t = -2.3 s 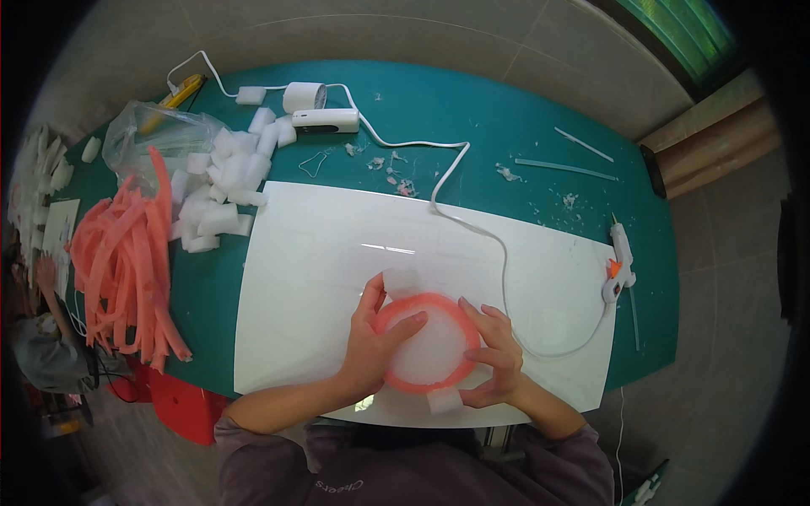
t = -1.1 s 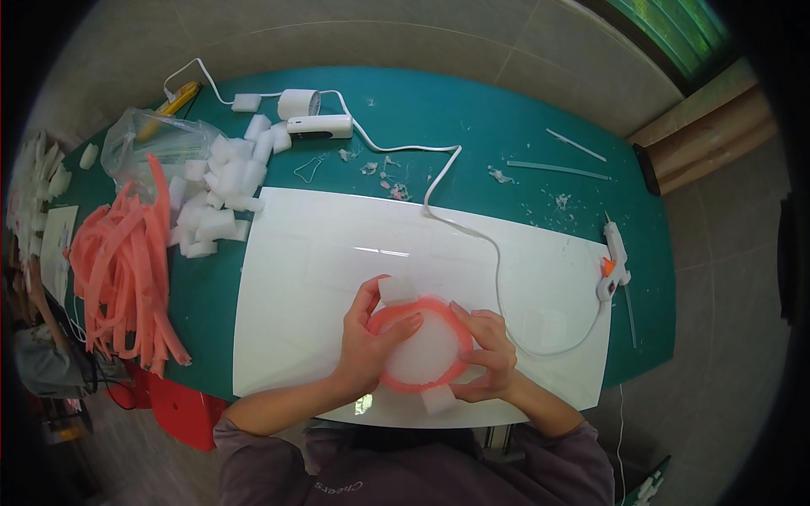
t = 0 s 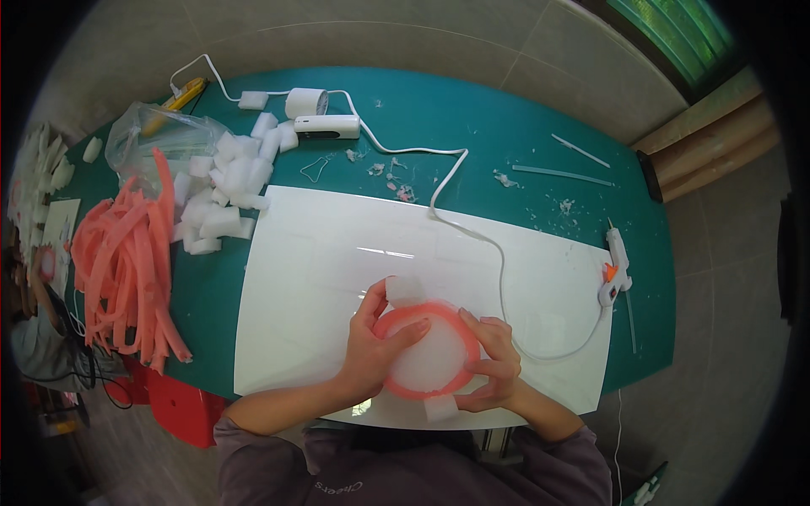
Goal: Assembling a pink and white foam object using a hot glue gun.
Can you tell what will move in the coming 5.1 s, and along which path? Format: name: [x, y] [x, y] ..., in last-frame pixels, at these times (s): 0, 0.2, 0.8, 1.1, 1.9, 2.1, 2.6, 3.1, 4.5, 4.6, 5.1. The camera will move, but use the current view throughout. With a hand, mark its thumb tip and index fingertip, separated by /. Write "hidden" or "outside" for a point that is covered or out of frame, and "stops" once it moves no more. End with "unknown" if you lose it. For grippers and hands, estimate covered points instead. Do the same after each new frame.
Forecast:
pink foam ring with two white blocks: [425, 350] [425, 348] [424, 345] [424, 345] [423, 342] [420, 339] [418, 303] [474, 330] outside outside hidden
left hand: [426, 326]/[407, 284] [426, 324]/[406, 282] [424, 321]/[405, 284] [424, 321]/[407, 285] [423, 320]/[406, 287] [422, 318]/[404, 284] [416, 292]/[404, 259] [503, 341]/[500, 272] [430, 279]/[449, 259] [422, 281]/[442, 258] [399, 291]/[415, 245]
right hand: [438, 396]/[466, 361] [437, 398]/[468, 358] [438, 392]/[465, 357] [439, 389]/[464, 356] [439, 383]/[464, 353] [437, 383]/[464, 351] [440, 385]/[468, 301] [534, 362]/[519, 351] [611, 494]/[605, 490] [623, 440]/[621, 445] [519, 271]/[522, 237]

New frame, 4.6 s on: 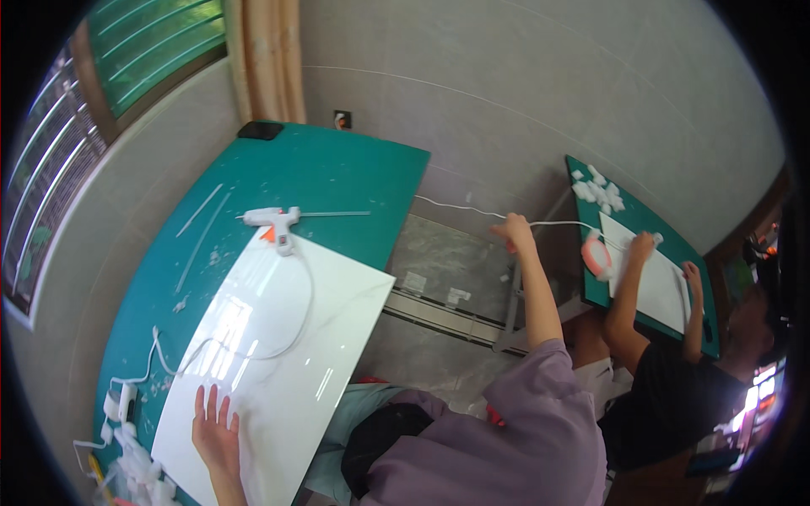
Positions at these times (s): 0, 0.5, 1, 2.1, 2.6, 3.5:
left hand: [197, 412]/[199, 387] [187, 432]/[176, 406] [224, 403]/[245, 374] [246, 423]/[239, 422] [261, 427]/[255, 448] [265, 424]/[259, 429]
right hand: [495, 223]/[502, 225] [190, 358]/[166, 354] [97, 361]/[91, 368] [243, 381]/[250, 401] [275, 444]/[300, 430] [271, 444]/[292, 449]

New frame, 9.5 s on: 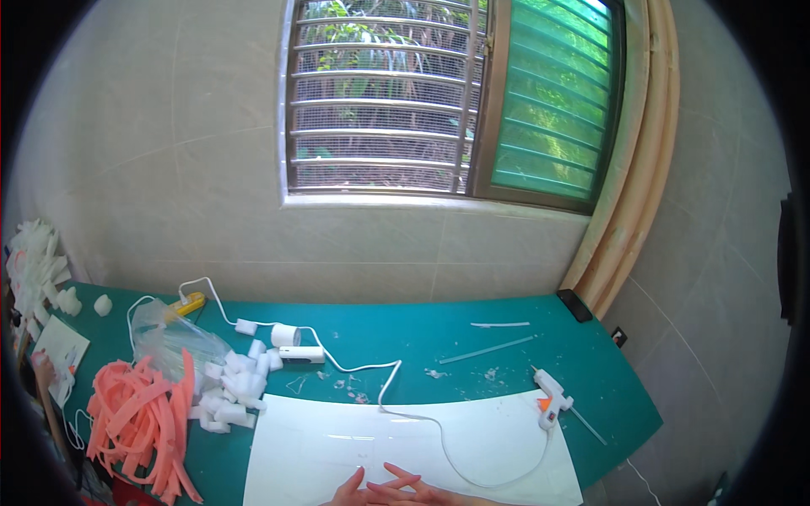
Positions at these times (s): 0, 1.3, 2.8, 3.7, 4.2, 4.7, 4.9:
left hand: [357, 466]/[421, 480] [364, 480]/[422, 498] [365, 484]/[423, 488] [373, 487]/[417, 482] [373, 484]/[407, 487] [376, 488]/[410, 482] [386, 492]/[422, 485]
right hand: [420, 476]/[382, 471] [407, 501]/[383, 485] [430, 475]/[392, 482] [424, 462]/[391, 470] [410, 473]/[388, 474] [415, 475]/[390, 476] [422, 478]/[394, 480]

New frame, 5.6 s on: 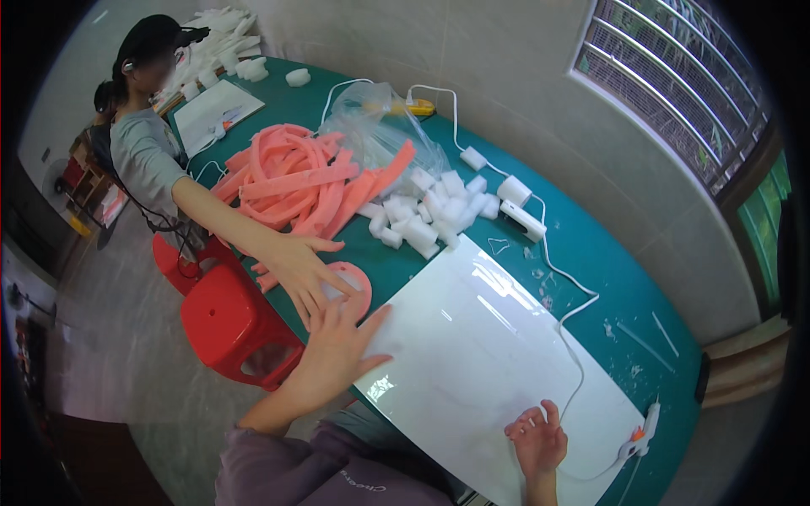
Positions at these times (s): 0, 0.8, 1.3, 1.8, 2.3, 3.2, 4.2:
pink foam ring with white center: [344, 290] [336, 295] [561, 410] [549, 405] [544, 407] [547, 367] [549, 370]
white hot glue gun: [647, 430] [647, 430] [647, 430] [647, 424] [651, 416] [601, 415] [587, 416]
left hand: [390, 361]/[397, 314] [358, 318]/[359, 274] [508, 417]/[524, 440] [495, 418]/[527, 419] [488, 417]/[526, 422] [505, 385]/[538, 393] [508, 390]/[541, 398]
right hand: [561, 428]/[545, 399] [538, 429]/[515, 414] [553, 435]/[556, 396] [636, 437]/[638, 447] [642, 427]/[637, 436] [574, 434]/[578, 419] [567, 437]/[568, 426]

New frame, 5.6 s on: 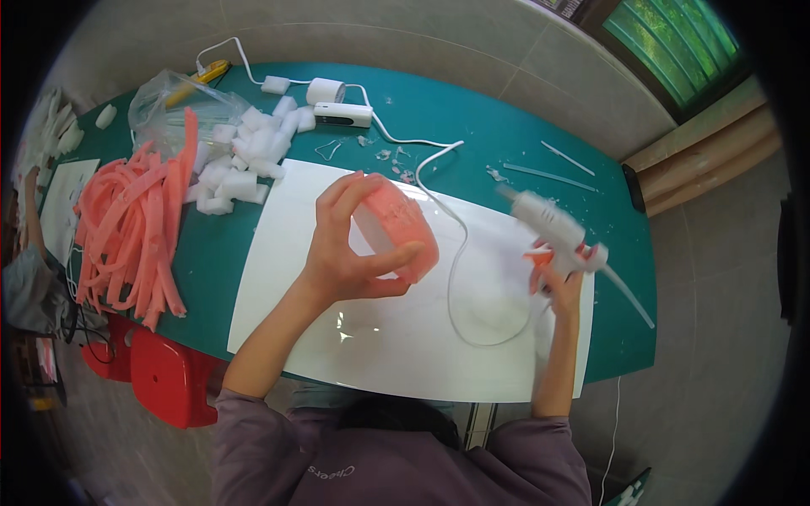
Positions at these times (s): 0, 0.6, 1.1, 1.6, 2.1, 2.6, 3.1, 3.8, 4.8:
pink foam ring with white center: [394, 229] [391, 218] [339, 271] [350, 265] [430, 264] [422, 275] [421, 284] [421, 289] [425, 292]
white hot glue gun: [554, 229] [575, 236] [581, 243] stops
white foam block: [238, 186] [238, 186] [238, 186] [333, 91] [519, 236] [500, 254] [483, 268] [471, 271] [463, 257]
left hand: [401, 272]/[422, 259] [421, 261]/[408, 233] [401, 294]/[318, 313] [403, 305]/[332, 284] [421, 299]/[460, 274] [407, 310]/[453, 287] [406, 321]/[457, 294] [407, 323]/[457, 298] [414, 331]/[456, 295]
right hand: [542, 269]/[543, 249] [571, 234]/[583, 232] [277, 191]/[243, 187] [351, 118]/[356, 76] [510, 260]/[524, 218] [509, 264]/[507, 244] [481, 282]/[487, 244] [467, 285]/[478, 250] [482, 279]/[471, 259]

